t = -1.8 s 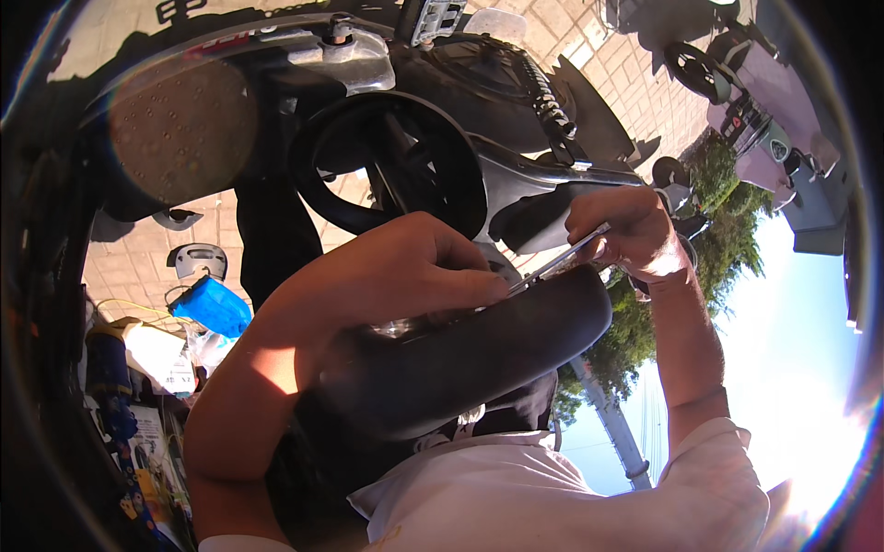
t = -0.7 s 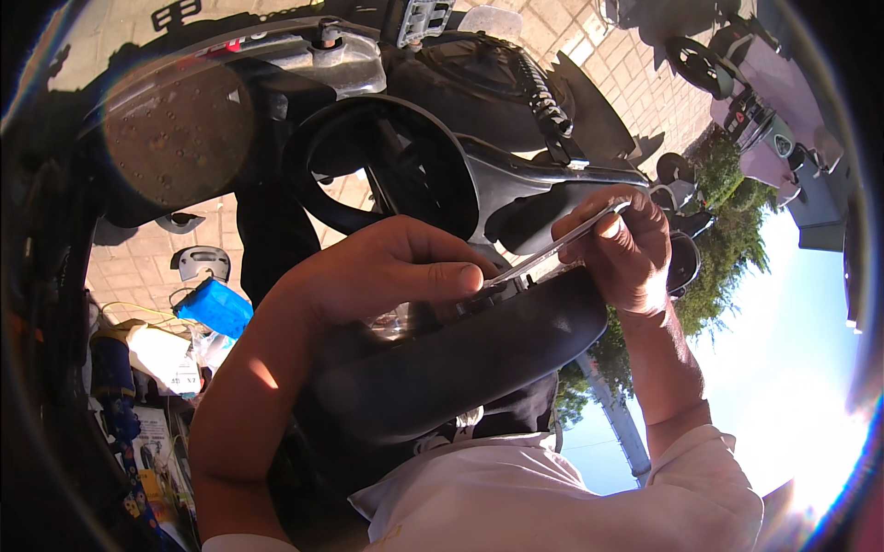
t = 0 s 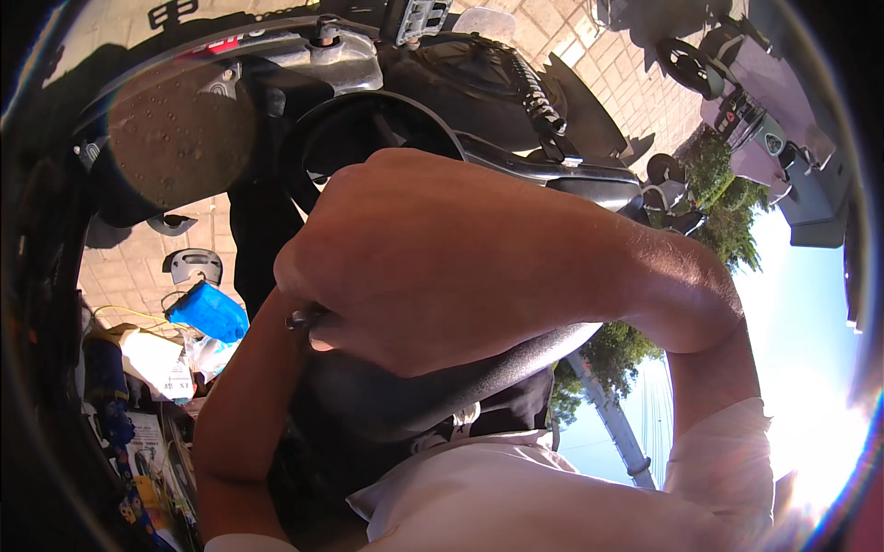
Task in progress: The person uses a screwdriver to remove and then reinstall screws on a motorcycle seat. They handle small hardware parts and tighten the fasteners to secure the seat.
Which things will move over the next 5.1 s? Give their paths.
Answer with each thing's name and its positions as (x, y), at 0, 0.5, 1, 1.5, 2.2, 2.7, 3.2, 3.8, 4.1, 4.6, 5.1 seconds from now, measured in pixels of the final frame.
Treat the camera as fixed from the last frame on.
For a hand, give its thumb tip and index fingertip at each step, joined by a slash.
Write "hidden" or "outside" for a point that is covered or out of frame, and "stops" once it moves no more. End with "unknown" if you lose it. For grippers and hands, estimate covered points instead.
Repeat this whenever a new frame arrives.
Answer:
silver open-end wrench: (304, 319) (532, 229) (541, 247) (250, 253) (539, 257) (441, 230) (555, 248) (545, 257) (539, 250) (532, 240) (524, 252)
left hand: (439, 288)/(455, 282) (474, 288)/(488, 277) (484, 301)/(468, 301) (362, 259)/(383, 248) (473, 300)/(469, 292) (443, 301)/(480, 275) (484, 292)/(489, 284) (469, 304)/(476, 293) (416, 287)/(438, 262) (476, 292)/(495, 275) (458, 303)/(481, 285)
right hand: (357, 317)/(369, 288) (557, 202)/(547, 178) (563, 244)/(551, 226) (293, 259)/(304, 211) (565, 260)/(556, 239) (416, 190)/(429, 175) (595, 237)/(577, 209) (567, 252)/(558, 233) (315, 296)/(341, 269) (554, 217)/(542, 195) (549, 232)/(534, 205)

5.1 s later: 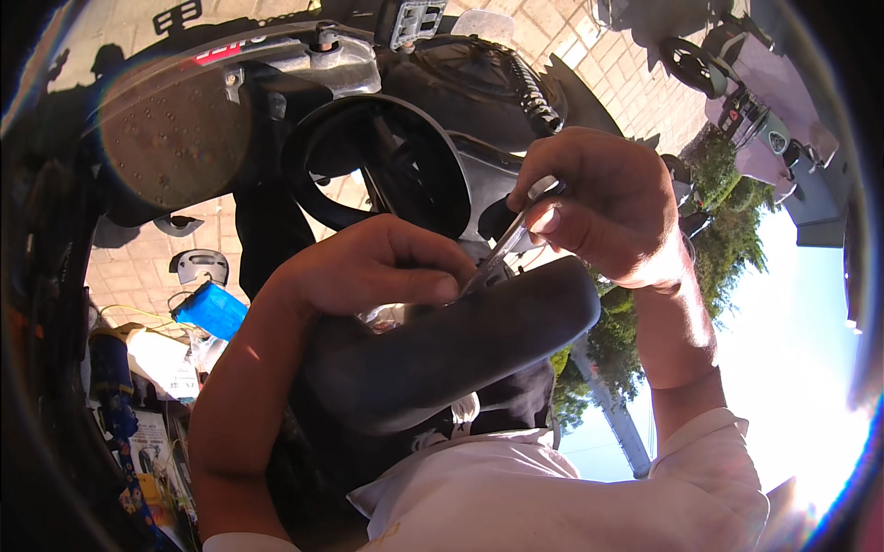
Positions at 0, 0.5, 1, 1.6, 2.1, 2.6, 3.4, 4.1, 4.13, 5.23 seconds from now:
silver open-end wrench: (507, 240) (515, 237) (522, 234) (295, 315) (393, 276) (516, 227) (506, 226) (296, 250) (291, 189) (527, 261)
left hand: (451, 296)/(475, 279) (416, 272)/(454, 242) (453, 289)/(469, 284) (421, 267)/(447, 252) (414, 254)/(437, 234) (446, 281)/(480, 263) (457, 285)/(467, 288) (318, 222)/(326, 204) (311, 213)/(316, 199) (249, 209)/(250, 193)
right hand: (531, 220)/(516, 194) (269, 212)/(287, 166) (562, 184)/(541, 181) (325, 321)/(333, 299) (322, 300)/(326, 279) (551, 175)/(536, 165) (525, 195)/(522, 197) (318, 281)/(346, 246) (314, 261)/(343, 219) (526, 260)/(518, 263)

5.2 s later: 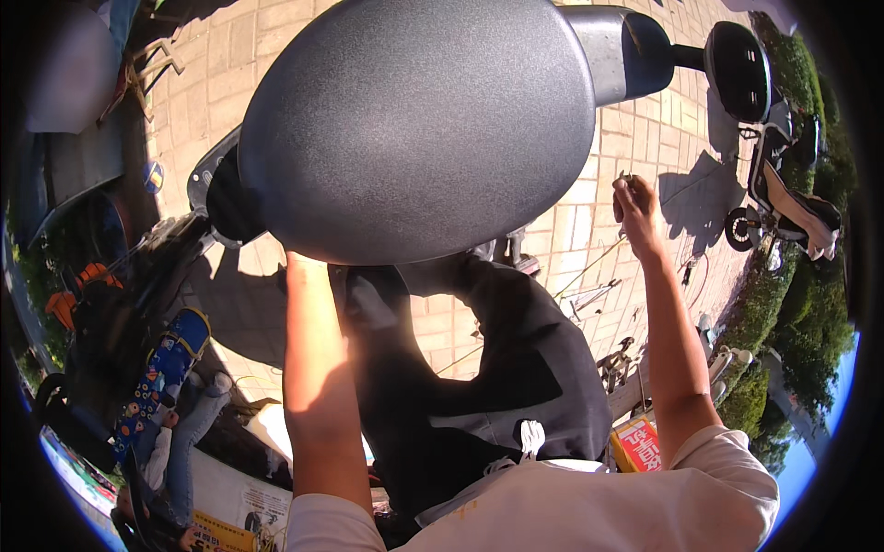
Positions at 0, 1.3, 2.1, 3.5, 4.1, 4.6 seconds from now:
small clear plastic bag: hidden (434, 235) (442, 257) (431, 218) stops
left hand: (298, 181)/(302, 174) (423, 233)/(416, 223) (442, 245)/(434, 243) (417, 206)/(418, 215) (421, 225)/(423, 220) (421, 219)/(421, 224)
right hand: (621, 181)/(618, 194) (439, 236)/(440, 227) (444, 242)/(450, 249) (442, 230)/(444, 233) stops

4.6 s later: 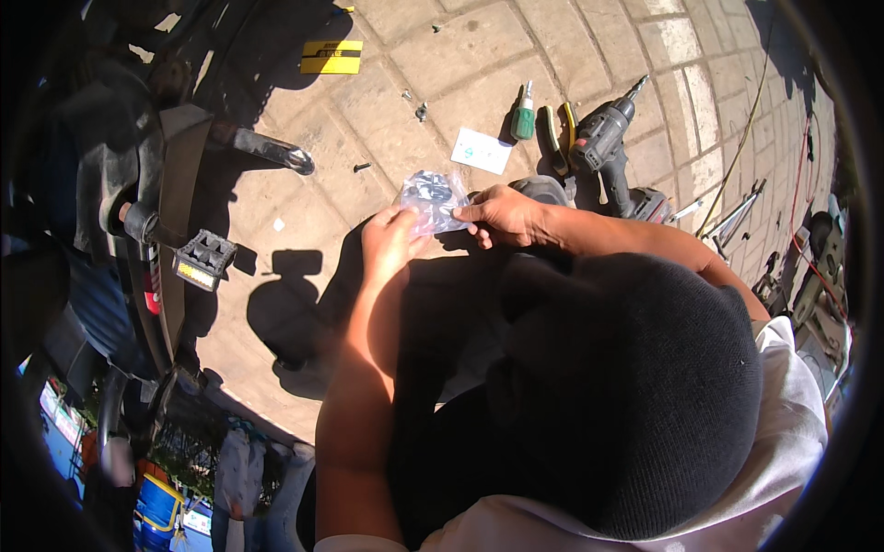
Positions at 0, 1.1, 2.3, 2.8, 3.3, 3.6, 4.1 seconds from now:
small clear plastic bag: (434, 201) (463, 274) stops
stubby green screwdriver: (524, 113) (524, 113) (524, 113) (524, 113) (520, 114) (507, 102) hidden
left hand: (410, 201)/(417, 207) (420, 202)/(414, 184) (420, 190)/(414, 183) (403, 161)/(429, 152) (382, 174)/(402, 168) (168, 301)/(186, 299) (95, 291)/(111, 295)
right hand: (453, 213)/(464, 221) (441, 192)/(439, 182) (457, 182)/(451, 169) (450, 175)/(442, 151) (523, 132)/(528, 94) (515, 115)/(514, 108) (34, 306)/(56, 176)

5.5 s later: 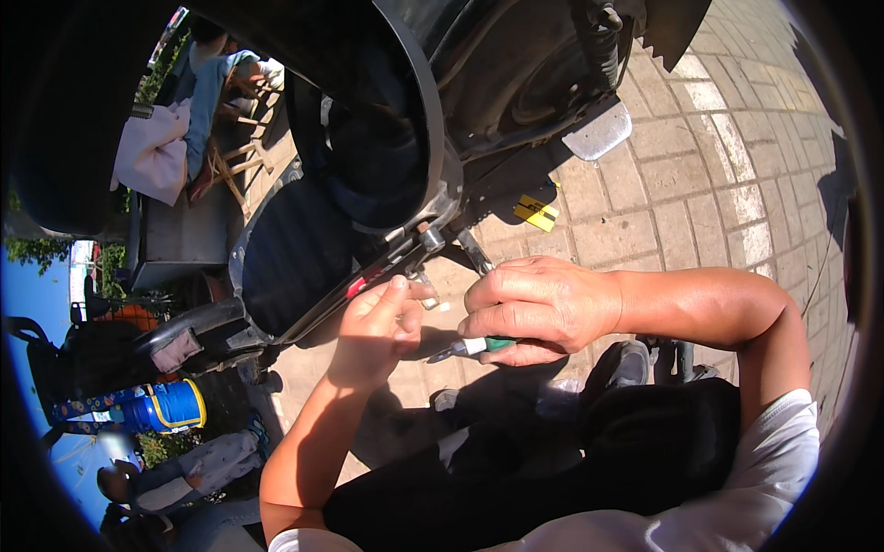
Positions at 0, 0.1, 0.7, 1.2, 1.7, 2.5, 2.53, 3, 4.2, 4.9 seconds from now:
stubby green screwdriver: (481, 345) (472, 211) (474, 305) (471, 297) (478, 268) (461, 167) (459, 162) (434, 132) outside outside
black plastic ring-shaped seat cover: (366, 117) (366, 117) (366, 117) (366, 117) (366, 117) (356, 94) (354, 92) (318, 71) outside outside
small dark screw: (437, 357) (434, 350) (422, 307) (429, 299) (421, 272) hidden hidden hidden outside outside
left hand: (395, 276)/(426, 291) (389, 281)/(418, 294) (424, 315)/(431, 294) (422, 321)/(435, 294) (425, 303)/(433, 259) (311, 228)/(327, 241) (297, 229)/(320, 237) (176, 232)/(259, 185) (109, 176)/(189, 157) (166, 125)/(231, 142)
right hand: (494, 331)/(478, 299) (483, 312)/(471, 280) (489, 318)/(461, 284) (495, 306)/(463, 273) (482, 301)/(455, 258) (451, 209)/(430, 144) (447, 210)/(430, 143) (426, 178)/(421, 111) (394, 38)/outside (396, 27)/outside

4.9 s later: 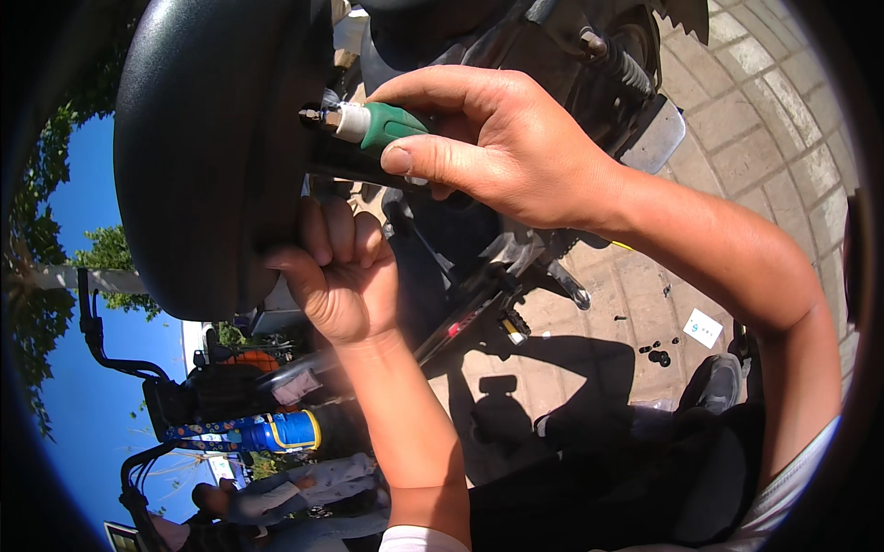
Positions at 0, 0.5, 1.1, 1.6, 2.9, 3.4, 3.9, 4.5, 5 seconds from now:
stubby green screwdriver: (370, 126) (385, 128) (370, 130) (363, 132) (358, 133) (358, 134) (363, 134) (362, 135) (354, 133)
black plastic ring-shaped seat cover: (287, 138) (293, 145) (285, 140) (285, 128) (284, 112) (281, 109) (282, 114) (282, 112) (276, 108)
small dark screw: (307, 113) (333, 115) (313, 122) (308, 123) (304, 131) (302, 133) (308, 127) (306, 128) (294, 128)
left hand: (261, 268)/(310, 260) (285, 247)/(312, 251) (280, 247)/(309, 248) (275, 244)/(302, 244) (289, 215)/(310, 230) (285, 217)/(305, 236) (282, 213)/(306, 235) stops
right hand: (388, 163)/(370, 108) (396, 164)/(377, 110) (386, 163)/(365, 110) (384, 161)/(371, 127) (386, 162)/(371, 114) (384, 160)/(368, 115) (388, 163)/(371, 116) (389, 162)/(370, 107) (384, 162)/(360, 111)

